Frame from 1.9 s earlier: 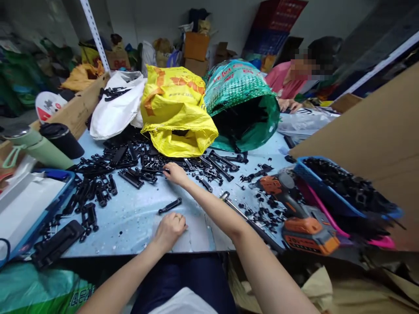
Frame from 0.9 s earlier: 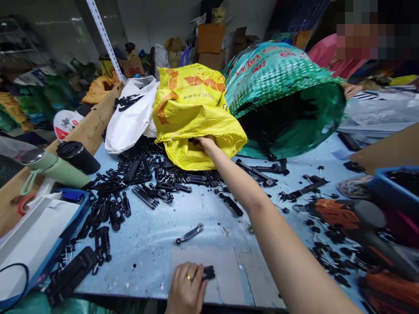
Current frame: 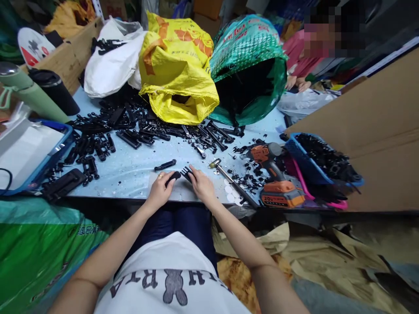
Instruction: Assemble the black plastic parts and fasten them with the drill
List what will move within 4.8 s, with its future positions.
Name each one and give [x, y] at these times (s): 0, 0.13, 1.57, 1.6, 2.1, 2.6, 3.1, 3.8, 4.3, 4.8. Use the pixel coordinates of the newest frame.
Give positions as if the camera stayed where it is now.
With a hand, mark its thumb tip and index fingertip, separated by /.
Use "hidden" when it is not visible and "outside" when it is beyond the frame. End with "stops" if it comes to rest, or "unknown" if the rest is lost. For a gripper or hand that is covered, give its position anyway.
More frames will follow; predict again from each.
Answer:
black plastic link arm: [173, 178] [170, 179] [167, 186] [167, 186] [168, 185] [167, 184] [168, 182] [154, 178] [190, 207] hidden
black rectangular plastic housing: [188, 174] [187, 182] [182, 185] [182, 185] [182, 185] [182, 185] [173, 181] [184, 183] [220, 172] [220, 172]
left hand: [173, 179]/[175, 172] [171, 180]/[172, 173] [175, 190]/[167, 176] [176, 191]/[167, 177] [174, 195]/[166, 182] [172, 195]/[165, 191] [168, 193]/[166, 190] [143, 181]/[142, 176] [187, 208]/[189, 204] [183, 191]/[184, 176]
right hand: [189, 176]/[188, 167] [185, 187]/[188, 175] unknown

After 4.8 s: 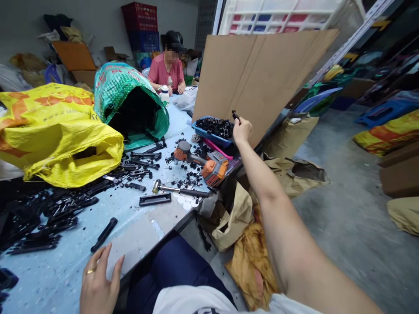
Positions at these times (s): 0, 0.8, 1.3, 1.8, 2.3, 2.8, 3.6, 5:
black plastic link arm: [104, 235] [104, 235] [118, 253] [115, 268] [112, 244] [107, 236] [126, 263] [125, 248]
black rectangular plastic housing: [155, 200] [142, 206] [139, 210] [139, 227] [129, 228] [108, 230] [127, 234] [106, 260]
left hand: [121, 258]/[114, 240] [61, 260]/[56, 254] [107, 235]/[109, 226] [106, 278]/[114, 259] [113, 247]/[109, 237] [104, 242]/[103, 228] [120, 240]/[130, 225] [139, 249]/[128, 235]

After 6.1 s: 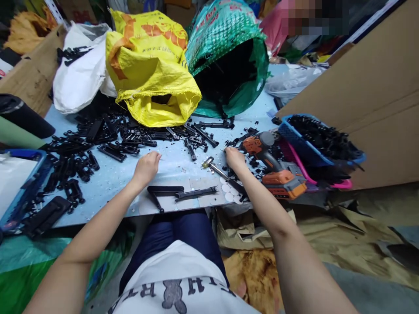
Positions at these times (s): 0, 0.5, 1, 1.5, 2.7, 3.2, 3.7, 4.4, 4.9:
black rectangular plastic housing: hidden hidden hidden hidden hidden hidden hidden [170, 175] [180, 177]
left hand: [161, 158]/[160, 159] [152, 187]/[149, 188] [149, 191]/[154, 184] [151, 194]/[155, 185] [158, 250]/[185, 222] [167, 162]/[163, 151] [94, 163]/[87, 166] [128, 186]/[139, 181] [161, 187]/[162, 175]
right hand: [229, 153]/[225, 151] [184, 181]/[186, 181] [179, 186]/[182, 190] [185, 200]/[179, 187] unknown

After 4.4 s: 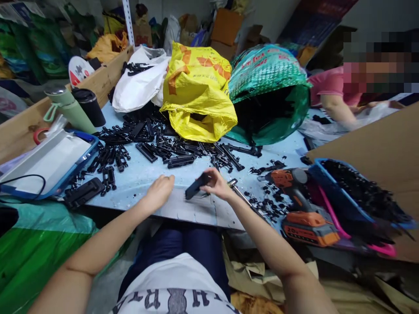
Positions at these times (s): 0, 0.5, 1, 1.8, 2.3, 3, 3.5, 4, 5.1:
black rectangular plastic housing: [197, 186] [206, 190] [205, 190] [199, 188] [198, 205] [222, 192] [223, 191] [223, 191] [204, 187]
black plastic link arm: hidden [190, 190] [198, 191] [194, 183] [178, 203] [193, 201] [221, 208] hidden hidden
black rectangular plastic housing: [146, 152] [146, 152] [146, 152] [146, 152] [146, 152] [146, 152] [146, 152] [146, 152] [147, 164]
left hand: [160, 185]/[168, 184] [190, 195]/[192, 184] [197, 195]/[201, 183] [194, 185]/[198, 179] [177, 199]/[170, 207] [188, 203]/[179, 202] [212, 210]/[207, 195] [195, 204]/[193, 188] [155, 168]/[157, 163]
right hand: [204, 188]/[205, 173] [204, 194]/[201, 181] [210, 198]/[208, 180] [201, 197]/[203, 179] [201, 214]/[193, 198] [208, 203]/[207, 190] [236, 214]/[237, 212] unknown

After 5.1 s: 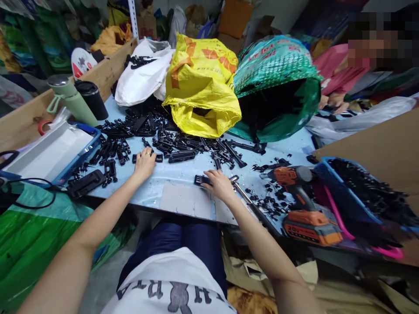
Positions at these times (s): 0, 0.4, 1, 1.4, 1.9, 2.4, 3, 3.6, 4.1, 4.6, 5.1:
black rectangular plastic housing: [204, 181] [205, 184] [209, 187] [208, 190] [201, 189] [200, 196] [189, 193] [187, 195] [204, 195] [204, 195] [198, 194]
black plastic link arm: hidden hidden [177, 166] [192, 183] [198, 182] hidden hidden [198, 202] [194, 202] [194, 202] [191, 200]
long black plastic rod: hidden hidden hidden hidden hidden hidden [208, 209] [208, 206] [213, 204] [222, 207] [222, 207]
left hand: [155, 162]/[157, 157] [146, 151]/[143, 149] [178, 167]/[178, 159] [194, 185]/[198, 176] [194, 179]/[200, 172] [194, 195]/[205, 194] [198, 201]/[202, 193] [201, 209]/[199, 197] [228, 169]/[227, 168] [208, 171]/[211, 170] [181, 186]/[183, 187]
right hand: [203, 183]/[204, 173] [206, 188]/[203, 178] [209, 177]/[203, 171] [202, 190]/[198, 175] [198, 189]/[201, 173] [236, 153]/[237, 145] [215, 211]/[217, 207] [212, 208]/[213, 207] [216, 207]/[218, 203] [236, 166]/[235, 162] [219, 189]/[219, 188]

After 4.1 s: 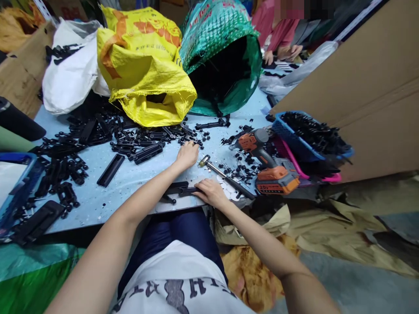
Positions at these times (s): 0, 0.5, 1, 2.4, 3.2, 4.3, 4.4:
black rectangular plastic housing: [111, 170] [111, 170] [111, 170] [111, 170] [111, 170] [120, 172] [124, 172]
black plastic link arm: [168, 200] [168, 200] [163, 197] [181, 192] hidden hidden hidden
left hand: [196, 153]/[196, 151] [175, 162]/[178, 160] [150, 186]/[155, 185] [182, 197]/[179, 184] [170, 201]/[172, 191] [74, 187]/[72, 188] [77, 186]/[74, 187]
right hand: [193, 194]/[195, 189] [204, 147]/[203, 143] [189, 177]/[189, 175] [186, 192]/[182, 187] [170, 181]/[153, 179] [108, 173]/[105, 165] [112, 172]/[109, 164]

